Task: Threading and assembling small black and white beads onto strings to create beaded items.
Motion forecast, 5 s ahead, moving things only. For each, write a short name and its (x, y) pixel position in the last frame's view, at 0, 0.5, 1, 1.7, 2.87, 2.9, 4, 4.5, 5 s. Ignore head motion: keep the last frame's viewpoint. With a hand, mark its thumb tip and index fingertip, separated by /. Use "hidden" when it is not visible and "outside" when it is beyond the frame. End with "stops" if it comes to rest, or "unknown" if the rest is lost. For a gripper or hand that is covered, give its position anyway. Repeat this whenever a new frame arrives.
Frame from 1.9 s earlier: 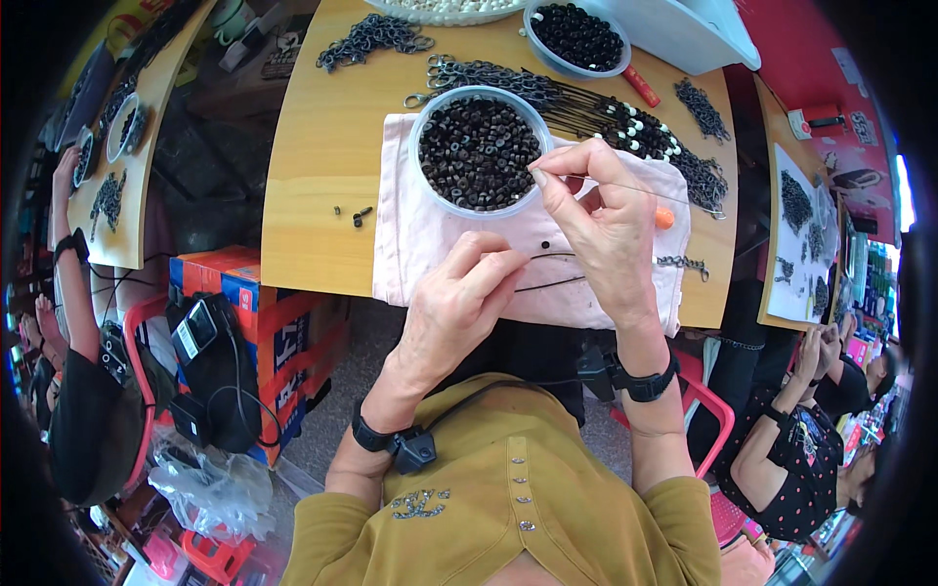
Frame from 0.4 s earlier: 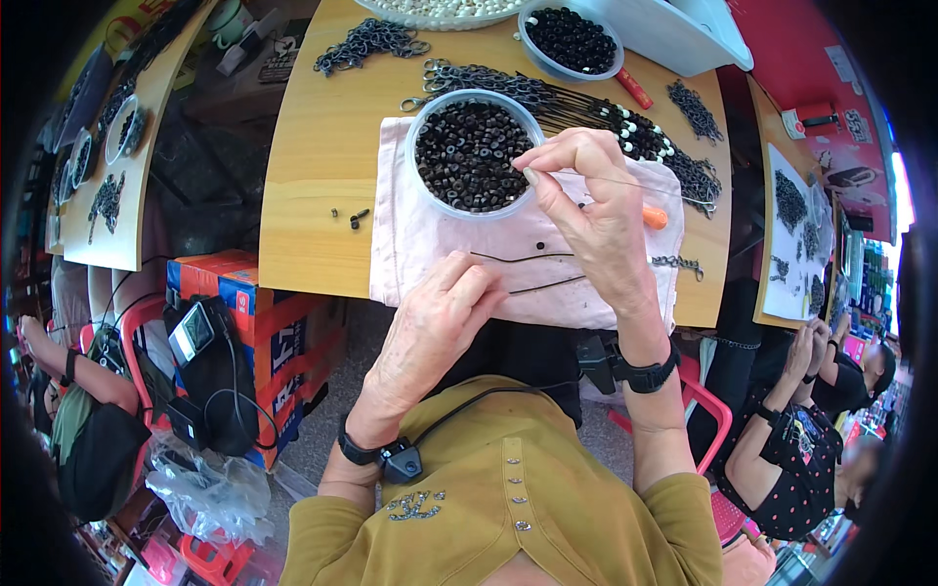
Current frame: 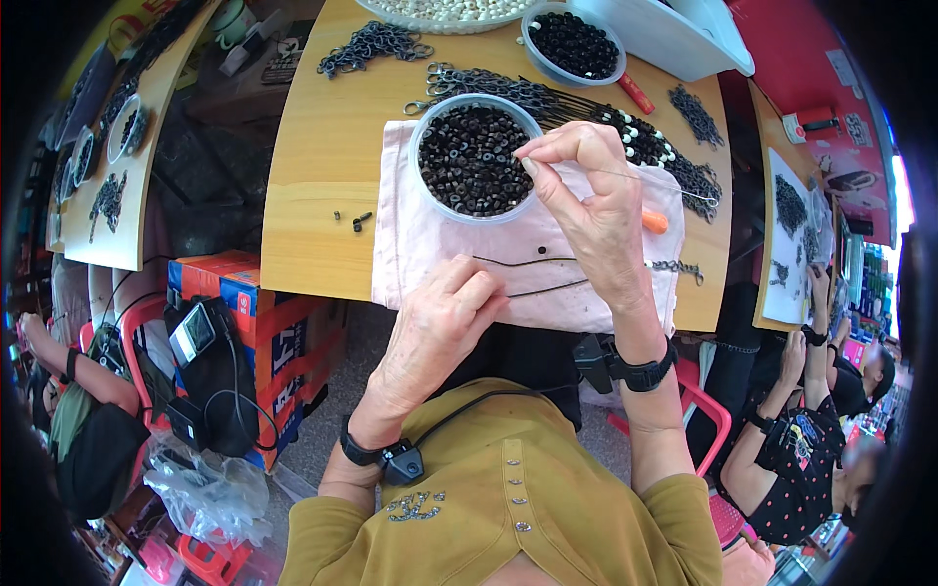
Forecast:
long wire needle with looped end: (621, 176) (609, 175) (634, 195) (667, 224) (702, 326) (702, 326) (709, 320) (688, 306) (678, 301)
black cord with metal chain clasp: (577, 270) (573, 269) (574, 270) (587, 265) (607, 278) (607, 278) (613, 279) (603, 271) (595, 270)
small dark cylindrical bead: hidden hidden hidden (558, 199) (610, 295) (610, 294) (622, 295) (606, 287) hidden
small dark cylindrical bead: hidden hidden hidden (566, 205) (616, 293) (616, 293) hidden hidden hidden
left hand: (496, 301)/(495, 289) (500, 304)/(497, 291) (496, 308)/(496, 297) (494, 283)/(497, 275) (570, 289)/(577, 278) (570, 290)/(577, 278) (567, 301)/(576, 277) (548, 292)/(550, 280) (544, 294)/(553, 260)
right hand: (534, 170)/(538, 161) (525, 170)/(527, 161) (521, 173)/(522, 169) (577, 208)/(582, 202) (626, 302)/(633, 295) (626, 302)/(633, 295) (632, 300)/(635, 298) (618, 292)/(620, 287) (615, 287)/(616, 284)

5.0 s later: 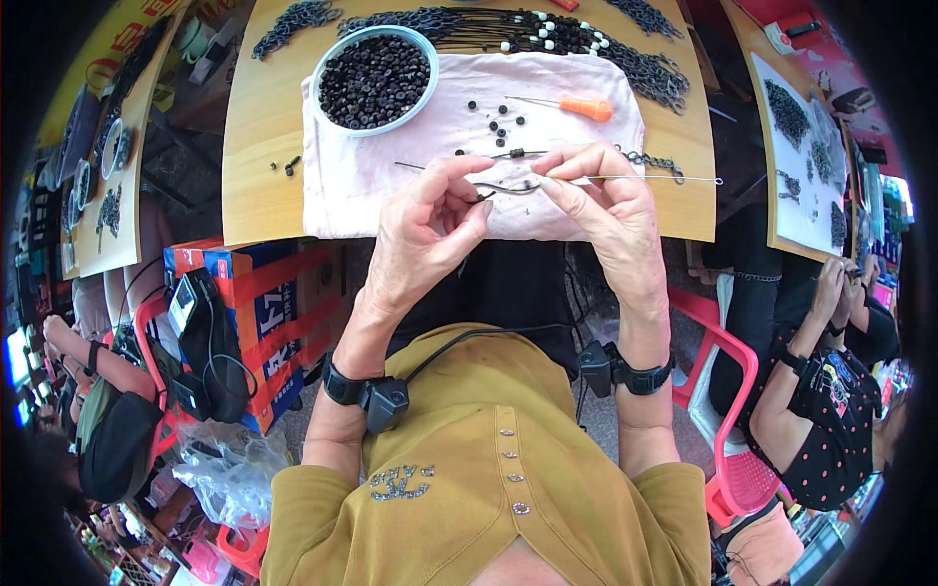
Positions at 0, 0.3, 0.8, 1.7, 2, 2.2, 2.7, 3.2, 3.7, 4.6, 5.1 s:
long wire needle with looped end: (623, 177) (625, 178) (640, 181) (453, 82) (394, 65) (360, 57) stops
black cord with metal chain clasp: (531, 170) (535, 169) (535, 166) (502, 174) (502, 180) (500, 188) (472, 193) (602, 159) (563, 178) (640, 156) (591, 161)
small dark cylindrical bead: hidden hidden hidden (486, 177) (486, 184) (483, 196) (516, 188) (550, 180) (583, 174) hidden hidden
left hand: (484, 208)/(486, 170) (489, 209)/(496, 184) (485, 204)/(485, 191) (469, 191)/(471, 174) (460, 204)/(464, 190) (460, 219)/(464, 205) (432, 198)/(444, 186) (437, 186)/(450, 169) (451, 170)/(465, 156) (536, 152)/(539, 145) outside
right hand: (552, 181)/(555, 179) (551, 186)/(556, 186) (560, 183)/(564, 177) (411, 71)/(416, 65) (397, 75)/(399, 61) (437, 117)/(446, 106) (453, 165)/(464, 157) (477, 187)/(483, 179) (559, 183)/(558, 160) (561, 164)/(549, 158) (527, 185)/(528, 182)

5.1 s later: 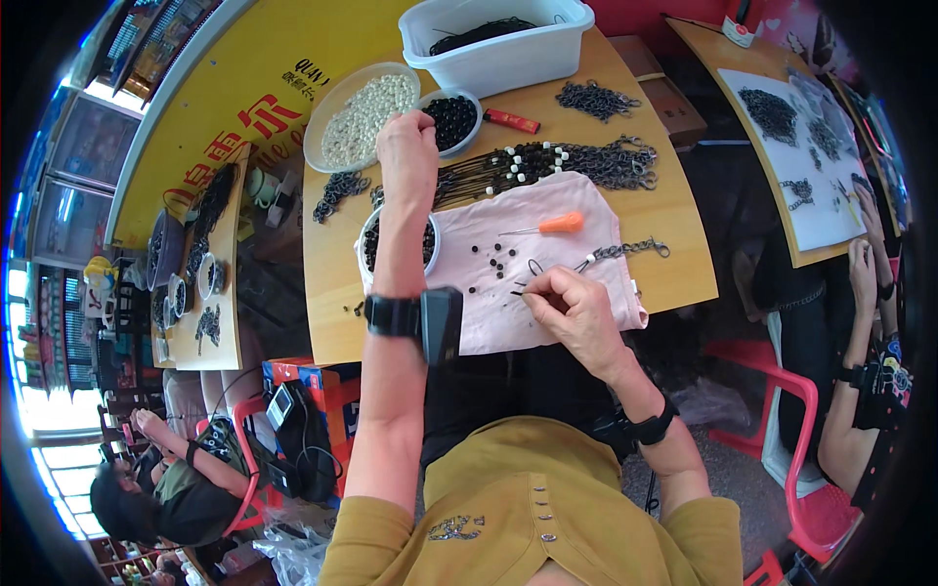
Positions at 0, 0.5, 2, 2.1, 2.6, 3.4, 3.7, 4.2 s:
black cord with metal chain clasp: (583, 265) (582, 270) (566, 281) (567, 282) (568, 280) (571, 281) stops
round black bead: hidden hidden (483, 322) (484, 324) (490, 327) (492, 327) (496, 327) (514, 314)
left hand: (434, 128)/(431, 120) (433, 131)/(433, 117) (480, 335)/(469, 313) (480, 334)/(473, 316) (487, 335)/(481, 311) (492, 338)/(485, 319) (494, 339)/(491, 320) (462, 317)/(464, 308)
right hand: (533, 300)/(535, 297) (532, 305)/(534, 301) (505, 330)/(513, 323) (505, 334)/(514, 327) (507, 331)/(514, 328) (513, 324)/(503, 325) (513, 321)/(499, 309) (522, 321)/(519, 317)

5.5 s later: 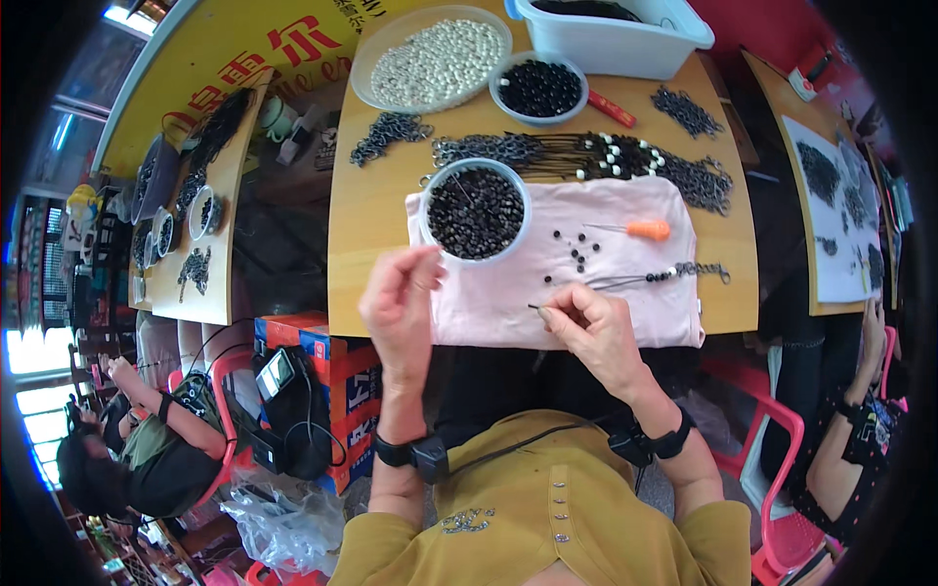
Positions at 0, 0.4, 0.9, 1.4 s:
left hand: (431, 257)/(434, 250) (393, 93)/(389, 87) (409, 111)/(406, 104) (383, 142)/(383, 137)

